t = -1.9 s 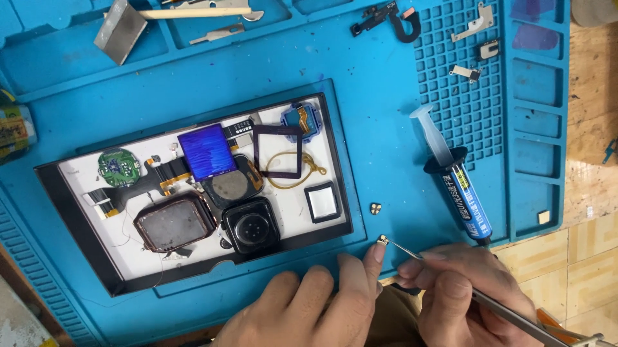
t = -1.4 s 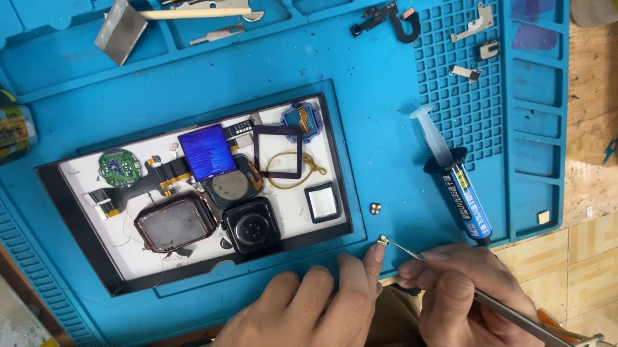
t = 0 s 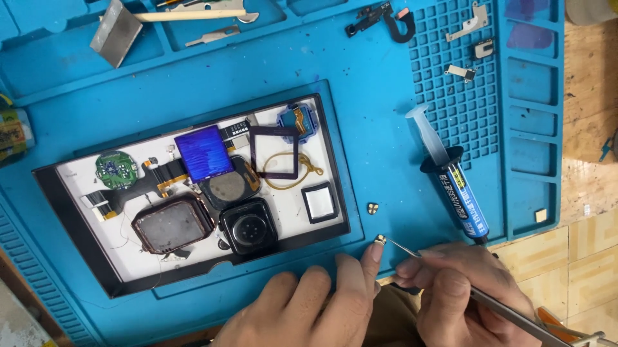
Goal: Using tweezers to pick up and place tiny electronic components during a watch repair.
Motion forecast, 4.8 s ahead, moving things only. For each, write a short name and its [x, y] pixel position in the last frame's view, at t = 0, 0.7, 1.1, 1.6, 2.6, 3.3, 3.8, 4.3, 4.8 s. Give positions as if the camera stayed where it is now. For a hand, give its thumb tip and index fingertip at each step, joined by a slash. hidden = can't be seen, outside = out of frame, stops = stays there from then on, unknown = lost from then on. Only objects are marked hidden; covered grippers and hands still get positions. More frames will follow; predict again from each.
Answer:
metal tweezers: [500, 307] [502, 308] [502, 307] [501, 307] [503, 302] [501, 305] [518, 342] outside outside
left hand: [385, 248]/[347, 267] [385, 245]/[347, 267] [386, 246]/[349, 268] [386, 246]/[349, 268] [393, 253]/[354, 265] [388, 249]/[351, 269] [377, 287]/[384, 257] [395, 338]/[415, 311] outside/[426, 318]
right hand: [449, 261]/[425, 249] [452, 264]/[428, 249] [452, 266]/[428, 251] [449, 265]/[427, 252] [453, 268]/[429, 251] [451, 265]/[427, 250] [476, 289]/[451, 289] outside/[604, 327] outside/[595, 325]

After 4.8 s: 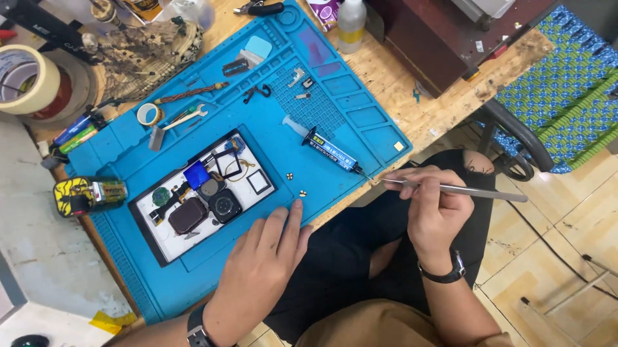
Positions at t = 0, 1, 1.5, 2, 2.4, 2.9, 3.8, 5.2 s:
metal tweezers: [454, 189] [444, 182] [444, 180] [407, 249] [353, 204] [328, 183] [337, 182] [337, 179]
tiny black and gold component: [302, 193] [302, 193] [302, 193] [302, 193] [302, 193] [300, 193] [314, 200] [313, 198]
left hand: [311, 238]/[302, 204] [310, 233]/[299, 199] [310, 231]/[298, 200] [305, 237]/[290, 206] [296, 226]/[289, 200] [298, 196]/[274, 205] [313, 202]/[285, 210] [310, 201]/[282, 208]
right hand: [430, 175]/[410, 181] [420, 174]/[404, 179] [423, 171]/[405, 178] [406, 245]/[380, 226] [321, 182]/[318, 181] [314, 170]/[314, 184] [325, 174]/[326, 183] [324, 167]/[322, 181]

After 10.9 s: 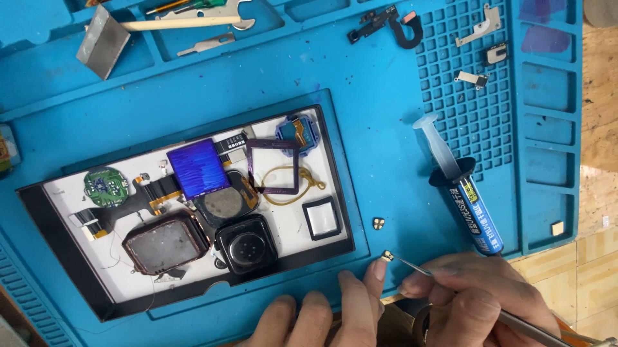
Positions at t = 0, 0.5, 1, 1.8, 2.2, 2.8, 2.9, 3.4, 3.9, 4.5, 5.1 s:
metal tweezers: [508, 319] [507, 319] [506, 317] [505, 319] [506, 316] [505, 318] [505, 318] [504, 317] [505, 318] outside outside
left hand: [391, 271]/[352, 283] [391, 268]/[352, 284] [390, 267]/[350, 283] [391, 270]/[351, 285] [390, 264]/[348, 283] [388, 268]/[349, 284] [388, 268]/[349, 284] [388, 266]/[348, 283] [389, 267]/[349, 284] [375, 346]/[388, 303] outside/[413, 319]
right hand: [485, 271]/[446, 268] [482, 268]/[444, 272] [486, 271]/[447, 268] [480, 269]/[441, 273] [487, 274]/[449, 267] [484, 274]/[444, 270] [485, 273]/[444, 270] [487, 280]/[446, 270] [486, 275]/[443, 269] outside outside

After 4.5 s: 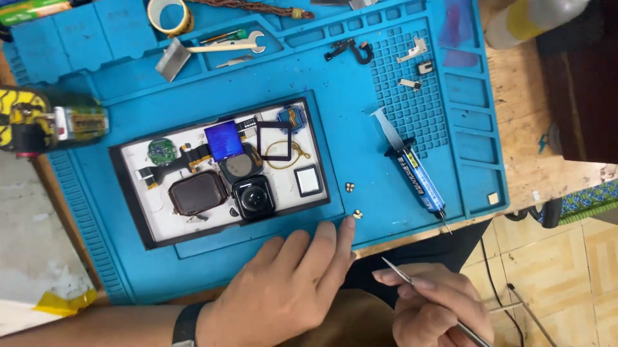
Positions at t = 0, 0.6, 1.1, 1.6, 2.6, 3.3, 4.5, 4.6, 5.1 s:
metal tweezers: [462, 328] [584, 333] [581, 291] [578, 284] [573, 275] [607, 300] [438, 240] [434, 235] [435, 230]
left hand: [345, 256]/[354, 225] [363, 268]/[367, 225] [369, 272]/[377, 223] [368, 269]/[376, 219] [371, 270]/[377, 215] [357, 270]/[371, 225] [357, 230]/[315, 225] [358, 224]/[316, 224] [357, 215]/[314, 228]
right hand: [448, 297]/[421, 279] [567, 290]/[545, 283] [556, 266]/[517, 257] [546, 257]/[512, 253] [551, 252]/[514, 250] [588, 283]/[546, 267] [424, 214]/[400, 217] [420, 213]/[398, 214] [419, 204]/[398, 209]

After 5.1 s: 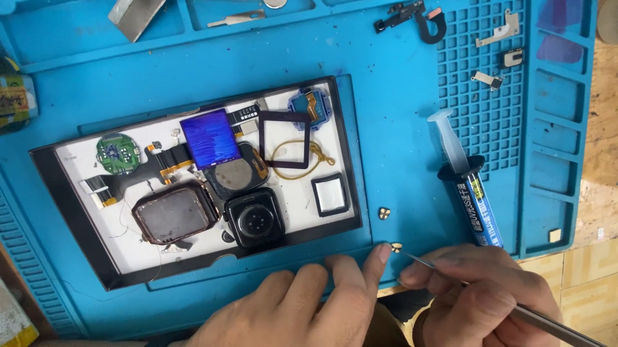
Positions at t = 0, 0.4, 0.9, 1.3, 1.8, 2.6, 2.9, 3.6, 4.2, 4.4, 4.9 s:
right hand: [502, 269]/[454, 259] [497, 276]/[452, 261] [495, 270]/[449, 262] [493, 276]/[450, 261] [493, 275]/[451, 260] [491, 274]/[451, 260] [493, 269]/[449, 261] [496, 270]/[452, 262] [496, 270]/[449, 260] [496, 266]/[450, 261] [491, 263]/[447, 261]

